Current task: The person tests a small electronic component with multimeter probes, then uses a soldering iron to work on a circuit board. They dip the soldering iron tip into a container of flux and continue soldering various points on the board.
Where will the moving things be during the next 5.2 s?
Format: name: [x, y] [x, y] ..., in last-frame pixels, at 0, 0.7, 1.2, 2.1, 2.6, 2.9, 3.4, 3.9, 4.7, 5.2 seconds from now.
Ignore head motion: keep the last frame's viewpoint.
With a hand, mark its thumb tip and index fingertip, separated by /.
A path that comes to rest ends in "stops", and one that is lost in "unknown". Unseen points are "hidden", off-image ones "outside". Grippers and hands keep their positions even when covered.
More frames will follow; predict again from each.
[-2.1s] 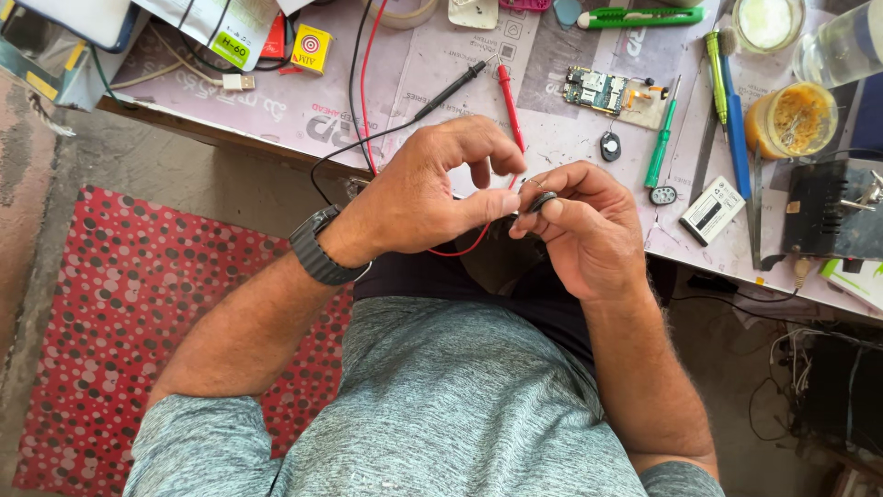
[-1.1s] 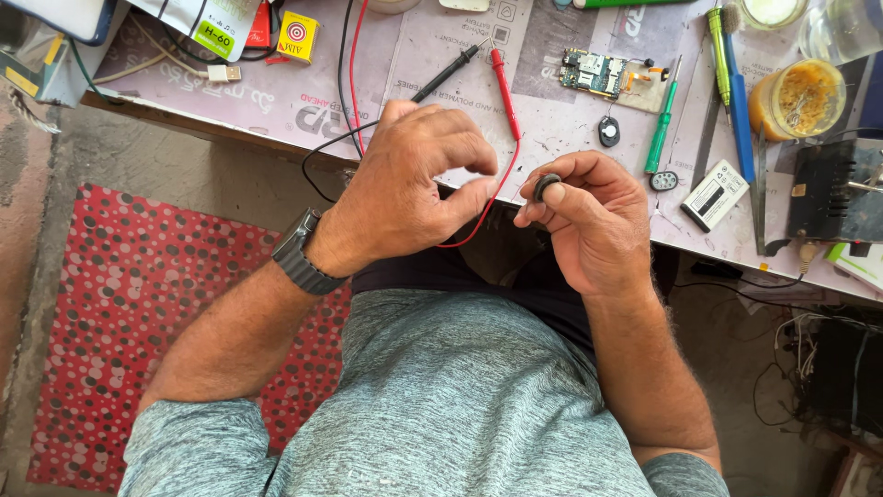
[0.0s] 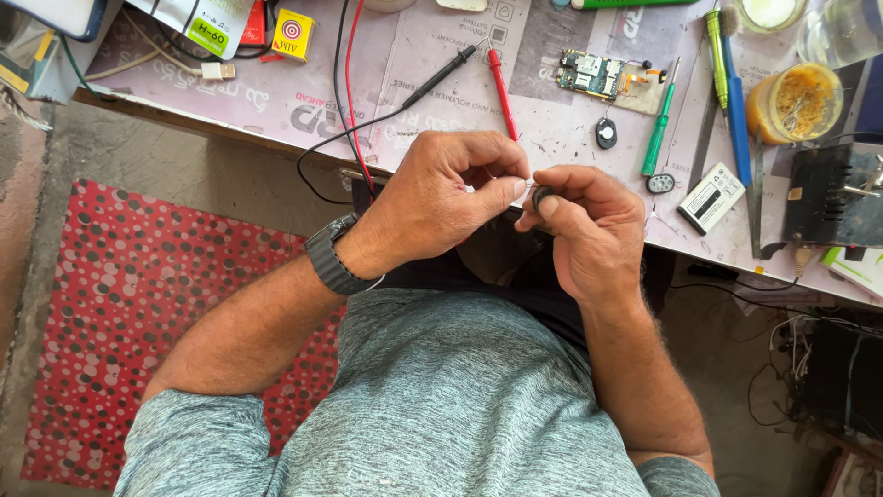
small oval black speaker with thin wires: [542, 199] [525, 209] [551, 246] [534, 221] hidden hidden hidden hidden hidden [576, 224]
left hand: [518, 182]/[524, 184] [516, 200]/[527, 198] [509, 196]/[521, 188] [526, 219]/[525, 204] [515, 199]/[509, 188] [528, 214]/[536, 194] [522, 202]/[514, 191] [535, 207]/[535, 188] [516, 203]/[513, 198] [524, 219]/[538, 190]
right hand: [546, 198]/[542, 175] [531, 210]/[530, 196] [553, 216]/[545, 222] [547, 220]/[548, 218] [563, 211]/[558, 221] [564, 213]/[554, 219] [571, 196]/[563, 204] [555, 191]/[565, 187] [550, 211]/[553, 205] [542, 207]/[551, 206]

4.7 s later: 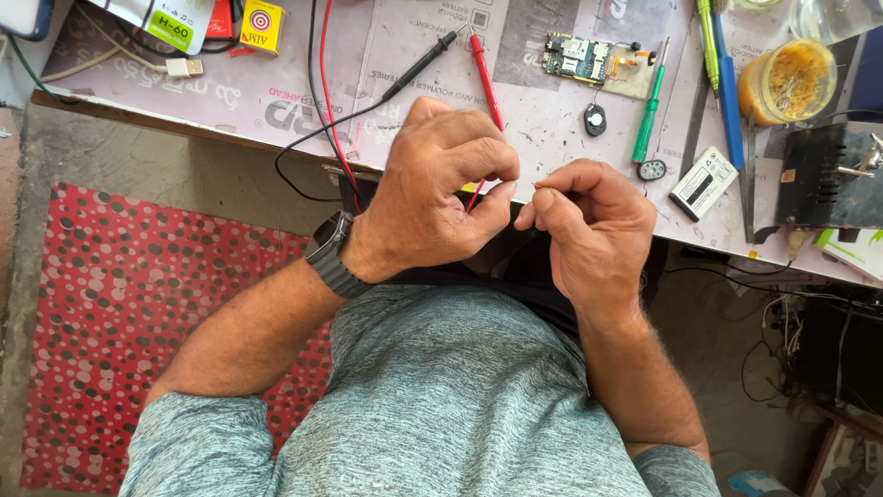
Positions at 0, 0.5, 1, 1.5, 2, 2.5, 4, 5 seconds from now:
small oval black speaker with thin wires: hidden [572, 205] [565, 206] [565, 204] [563, 191] [554, 152] [468, 102] [468, 102]
red multimeter probe: [487, 81] [487, 81] [487, 81] [487, 81] [487, 81] [487, 81] [526, 145] [478, 113]
black multimeter probe: [419, 65] [419, 65] [419, 65] [419, 65] [419, 65] [419, 65] [384, 125] [380, 146]
left hand: [509, 186]/[506, 180] [517, 202]/[532, 171] [500, 182]/[510, 174] [508, 186]/[515, 176] [442, 144]/[434, 140] [410, 92]/[418, 64] [402, 115]/[410, 88] [355, 177]/[416, 139]
right hand: [544, 194]/[547, 187] [536, 190]/[545, 188] [532, 191]/[539, 190] [530, 190]/[539, 187] [521, 180]/[529, 174] [548, 164]/[516, 129] [510, 161]/[516, 132] [453, 129]/[463, 113]

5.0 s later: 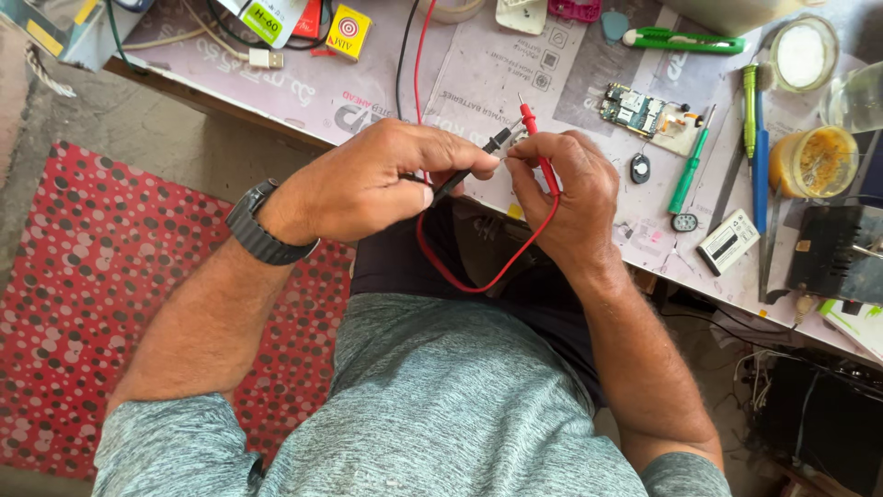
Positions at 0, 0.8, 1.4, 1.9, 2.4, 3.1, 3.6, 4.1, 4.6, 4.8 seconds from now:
red multimeter probe: [541, 149] [574, 137] [576, 133] [578, 134] [573, 140] [581, 141] [580, 145] [577, 147] [615, 153] [591, 217]
black multimeter probe: [465, 170] [502, 148] [505, 151] [502, 146] [501, 144] hidden hidden hidden hidden hidden
left hand: [421, 191]/[487, 165] [504, 148]/[511, 143] [510, 153]/[520, 134] [526, 144]/[525, 143] [516, 138]/[518, 140] [523, 141]/[527, 136] [527, 143]/[527, 139] [518, 144]/[524, 145] [508, 144]/[504, 152] [503, 145]/[497, 152]
right hand: [509, 158]/[525, 146] [531, 145]/[560, 129] [529, 138]/[559, 122] [532, 136]/[559, 125] [527, 147]/[559, 130] [534, 142]/[566, 133] [536, 141]/[566, 136] [530, 149]/[563, 139] [603, 162]/[600, 142] [588, 210]/[583, 193]

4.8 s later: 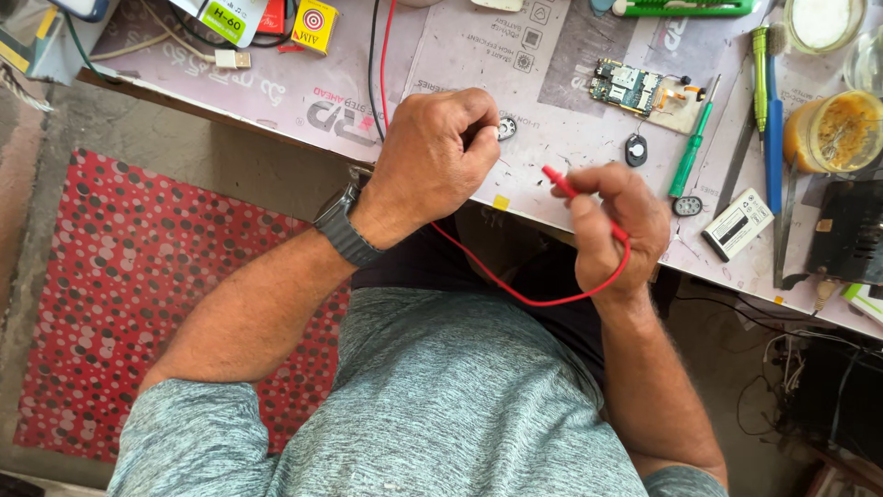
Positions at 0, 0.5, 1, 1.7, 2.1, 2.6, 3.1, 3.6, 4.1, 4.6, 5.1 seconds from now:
red multimeter probe: [582, 202] [563, 215] [560, 213] [562, 220] [560, 228] [561, 229] [572, 232] [543, 187] [538, 182] [542, 185] [555, 231]
left hand: [488, 127]/[483, 136] [499, 136]/[492, 143] [498, 137]/[493, 145] [505, 141]/[504, 141] [505, 151]/[506, 150] [506, 152]/[507, 151] [504, 148]/[496, 156] stops
right hand: [582, 194]/[576, 176] [549, 199]/[558, 197] [543, 196]/[554, 195] [545, 205]/[556, 205] [543, 214]/[553, 211] [543, 214]/[553, 215] [557, 214]/[566, 212] [519, 190]/[527, 180] [516, 184]/[522, 181] [523, 186]/[528, 175] [541, 216]/[544, 210]

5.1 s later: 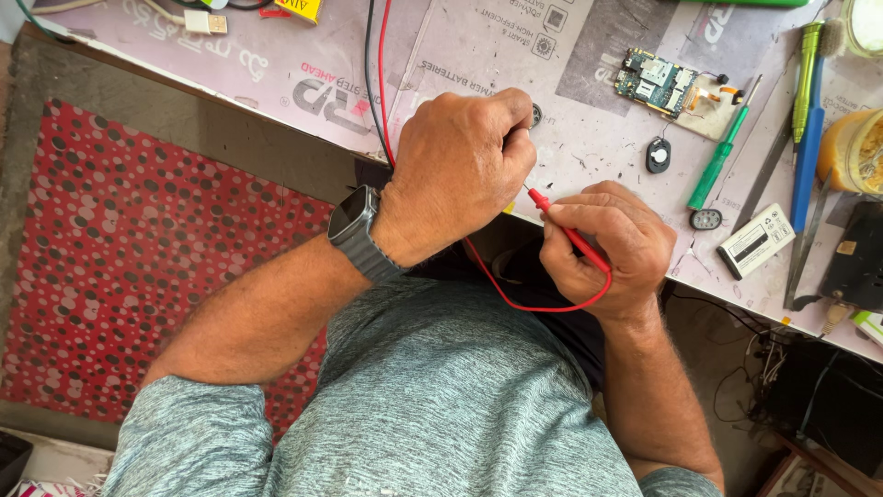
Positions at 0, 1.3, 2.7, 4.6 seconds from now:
red multimeter probe: [570, 231] [562, 218] [618, 198] hidden
left hand: [522, 128]/[513, 139] [523, 128]/[517, 133] [499, 131]/[481, 112] [563, 140]/[638, 94]
right hand: [555, 211]/[560, 207] [552, 205]/[558, 204] [616, 214]/[633, 198] [599, 262]/[629, 258]

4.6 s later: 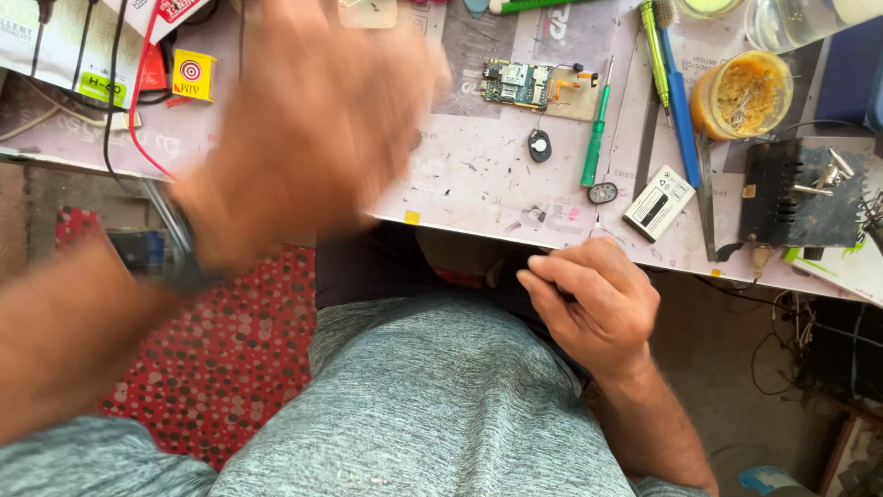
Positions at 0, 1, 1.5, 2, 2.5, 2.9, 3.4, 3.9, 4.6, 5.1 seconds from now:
left hand: [413, 170]/[450, 121] [341, 322]/[348, 304] [406, 336]/[396, 341] [469, 291]/[459, 299] [461, 253]/[454, 256] [426, 312]/[425, 308] [392, 241]/[393, 213] [412, 153]/[397, 111] [432, 147]/[420, 123] [491, 134]/[542, 93]
right hand: [520, 268]/[539, 259] [565, 326]/[575, 325] [602, 301]/[611, 303] [646, 338]/[653, 332] [724, 297]/[727, 273] [687, 268]/[709, 260] [551, 378]/[557, 360] [552, 314]/[550, 300] [520, 169]/[548, 159] [641, 254]/[663, 249]

